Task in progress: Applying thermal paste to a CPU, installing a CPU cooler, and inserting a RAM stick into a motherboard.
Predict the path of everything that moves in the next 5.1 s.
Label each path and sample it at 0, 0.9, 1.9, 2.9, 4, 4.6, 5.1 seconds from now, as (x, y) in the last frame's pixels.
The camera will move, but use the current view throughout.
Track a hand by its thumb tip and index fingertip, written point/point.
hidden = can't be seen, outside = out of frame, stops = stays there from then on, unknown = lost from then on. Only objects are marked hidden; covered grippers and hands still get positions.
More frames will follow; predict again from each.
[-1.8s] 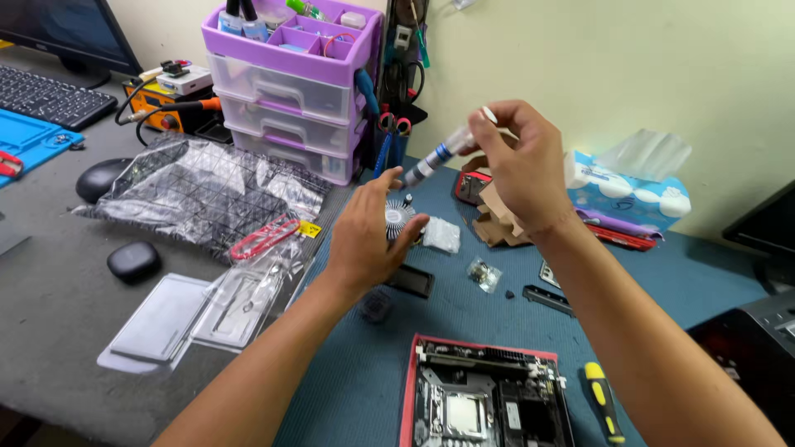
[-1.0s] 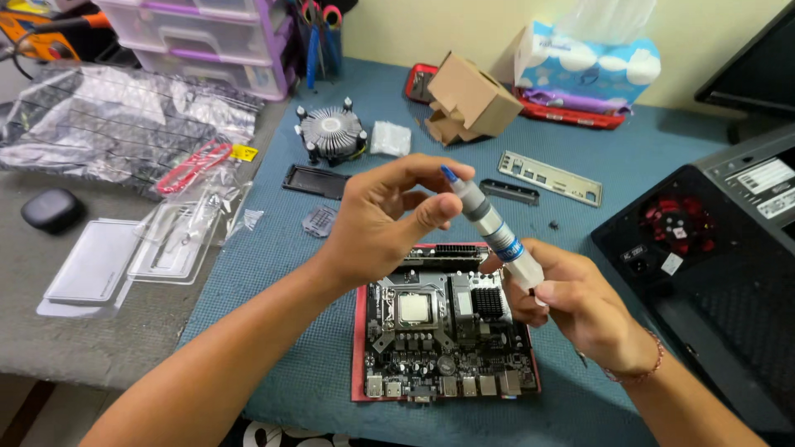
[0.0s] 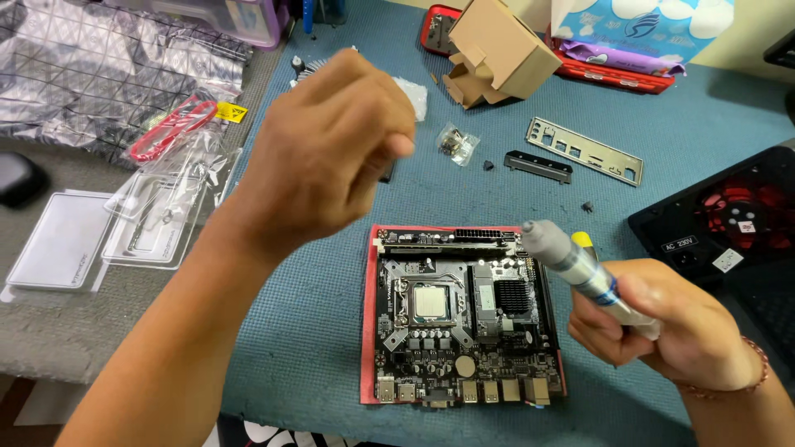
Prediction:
thermal paste syringe: (589, 278) (591, 245) outside (570, 123) (591, 102) (649, 84) (680, 50)
small blue syringe cap: (483, 195) (449, 167) (450, 159) hidden (465, 157) hidden hidden
white tissue sheet: hidden hidden outside (482, 188) (489, 160) (538, 120) (565, 89)
left hand: (409, 131)/(395, 151) (452, 175)/(444, 168) (452, 166)/(447, 156) (462, 178)/(462, 169) (465, 148)/(458, 157) (446, 99)/(442, 108) (368, 51)/(384, 52)
right hand: (624, 280)/(621, 333) (616, 271)/(561, 275) outside (493, 186)/(542, 181) (501, 150)/(548, 157) (549, 116)/(589, 129) (577, 124)/(627, 102)

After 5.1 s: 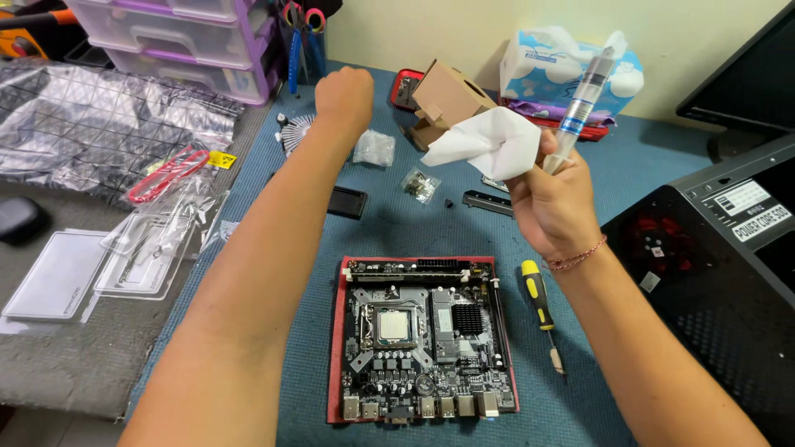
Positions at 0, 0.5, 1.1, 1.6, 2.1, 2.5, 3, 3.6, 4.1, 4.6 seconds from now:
thermal paste syringe: (579, 112) (520, 124) (456, 167) (471, 187) (471, 171) (497, 143) (478, 151) (463, 226) (499, 253) (435, 275)
white tissue sheet: (492, 142) (447, 134) (434, 126) (431, 178) (388, 108) (382, 89) (379, 106) (375, 134) stops
left hand: (342, 107)/(356, 107) (449, 138)/(445, 126) (428, 127)/(426, 123) (431, 180)/(421, 170) (383, 115)/(381, 119) (346, 89)/(354, 97) (421, 174)/(432, 115) (377, 211)/(385, 169) (383, 234)/(390, 220) (386, 236)/(390, 223)
right hand: (510, 168)/(545, 151) (475, 164)/(497, 161) (460, 167)/(465, 209) (468, 191)/(470, 197) (475, 183)/(476, 189) (497, 152)/(491, 166) (479, 170)/(484, 164) (525, 160)/(464, 221) (554, 203)/(528, 265) (474, 227)/(451, 289)

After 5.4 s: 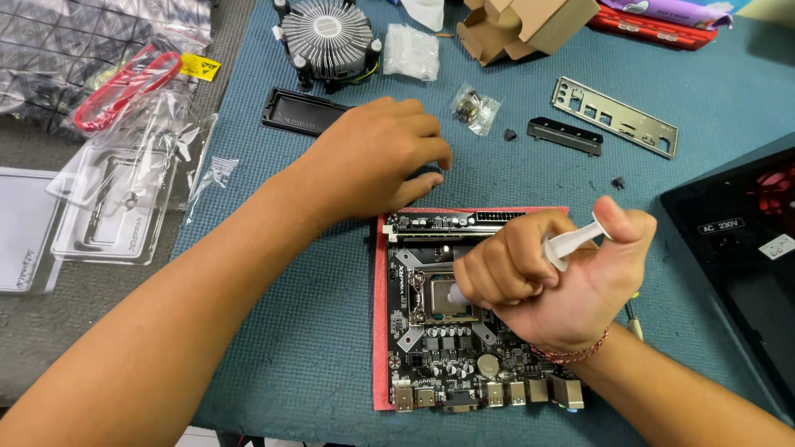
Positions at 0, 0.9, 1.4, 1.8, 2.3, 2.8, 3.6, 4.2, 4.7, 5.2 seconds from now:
thermal paste syringe: (534, 258) (524, 265) (520, 264) (522, 264) (522, 263) (522, 261) (529, 258) (584, 215) (685, 88) (689, 55)
left hand: (437, 180)/(439, 167) (436, 182)/(437, 168) (436, 181)/(435, 168) (437, 180)/(435, 168) (437, 180)/(435, 168) (435, 181)/(434, 168) (435, 180)/(434, 168) (434, 180)/(434, 164) (422, 154)/(424, 135) (421, 77)/(424, 77)
right hand: (605, 207)/(554, 277) (588, 216)/(539, 284) (581, 212)/(534, 284) (582, 214)/(537, 284) (581, 212)/(538, 281) (583, 207)/(540, 278) (592, 205)/(546, 277) (743, 180)/(605, 227) outside/(702, 126) (700, 97)/(702, 43)

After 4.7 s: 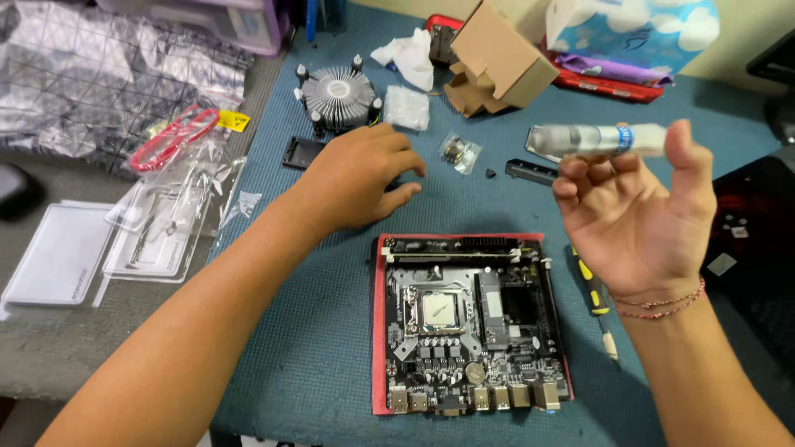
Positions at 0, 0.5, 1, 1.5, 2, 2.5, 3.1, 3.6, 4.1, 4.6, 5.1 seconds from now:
thermal paste syringe: (609, 139) (623, 113) (643, 104) (641, 94) (625, 107) (587, 134) (565, 171) (553, 174) (547, 183) (532, 136) outside
small blue syringe cap: hidden hidden hidden hidden hidden (452, 63) (476, 117) (477, 136) (472, 149) (441, 103) hidden
left hand: (417, 190)/(418, 175) (415, 130)/(418, 129) (385, 45)/(386, 47) (397, 74)/(390, 65) (383, 17)/(381, 27) (443, 66)/(451, 56) (469, 130)/(475, 105) (470, 147)/(483, 109) (463, 157)/(488, 131) (435, 174)/(427, 44) (380, 183)/(385, 193)
right hand: (685, 126)/(625, 166) (630, 144)/(628, 105) (639, 148)/(638, 114) (641, 135)/(627, 107) (627, 138)/(616, 114) (598, 160)/(590, 126) (585, 194)/(580, 161) (571, 196)/(568, 165) (560, 202)/(552, 174) (543, 160)/(573, 135) outside

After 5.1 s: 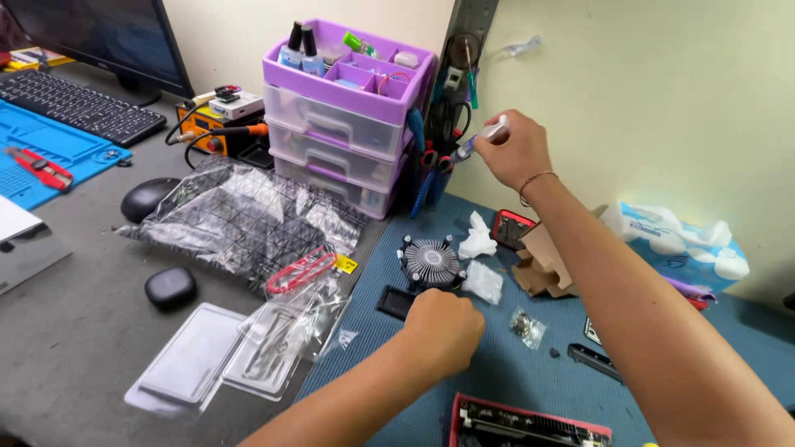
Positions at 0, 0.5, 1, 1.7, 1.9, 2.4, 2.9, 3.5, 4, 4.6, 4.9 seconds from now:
thermal paste syringe: (477, 142) (447, 166) (447, 166) (447, 166) (447, 166) hidden hidden hidden hidden hidden hidden
Intel CPU cooler with fan: (431, 264) (431, 264) (436, 266) (462, 241) (509, 254) (588, 358) (622, 426) (654, 445) outside outside outside
left hand: (450, 341)/(453, 352) (426, 303)/(420, 326) (439, 310)/(433, 222) (473, 252)/(430, 188) (488, 237)/(517, 229) (570, 327)/(594, 327) (617, 433)/(585, 353) (601, 422)/(583, 353) outside/(622, 369) outside/(645, 431) outside/(650, 401)
right hand: (478, 139)/(484, 130) (463, 180)/(476, 160) (469, 295)/(468, 282) (495, 300)/(499, 255) (513, 344)/(577, 257) (565, 422)/(664, 323) outside/(699, 382) outside/(701, 366) outside/(625, 395) outside outside

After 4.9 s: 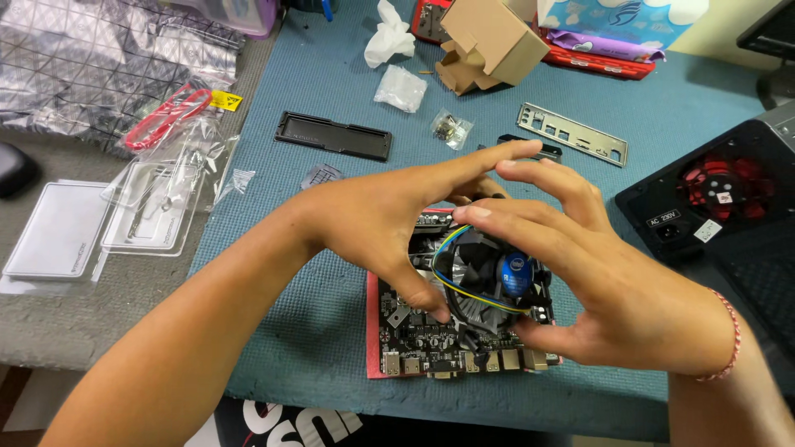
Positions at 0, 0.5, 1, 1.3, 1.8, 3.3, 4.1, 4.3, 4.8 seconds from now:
Intel CPU cooler with fan: (493, 273) (495, 204) (500, 178) (497, 179) (501, 176) (489, 168) (492, 171) (492, 182) (488, 190)
left hand: (442, 321)/(536, 141) (461, 274)/(491, 60) (486, 248)/(466, 28) (493, 247)/(468, 28) (493, 244)/(467, 30) (455, 228)/(459, 25) (457, 226)/(455, 25) (443, 244)/(468, 31) (439, 252)/(479, 42)
right hand: (517, 323)/(482, 218) (528, 253)/(558, 128) (560, 203)/(554, 191) (537, 211)/(543, 199) (545, 201)/(536, 196) (581, 186)/(576, 173) (565, 205)/(575, 182) (568, 215)/(578, 191) (584, 222)/(579, 209)

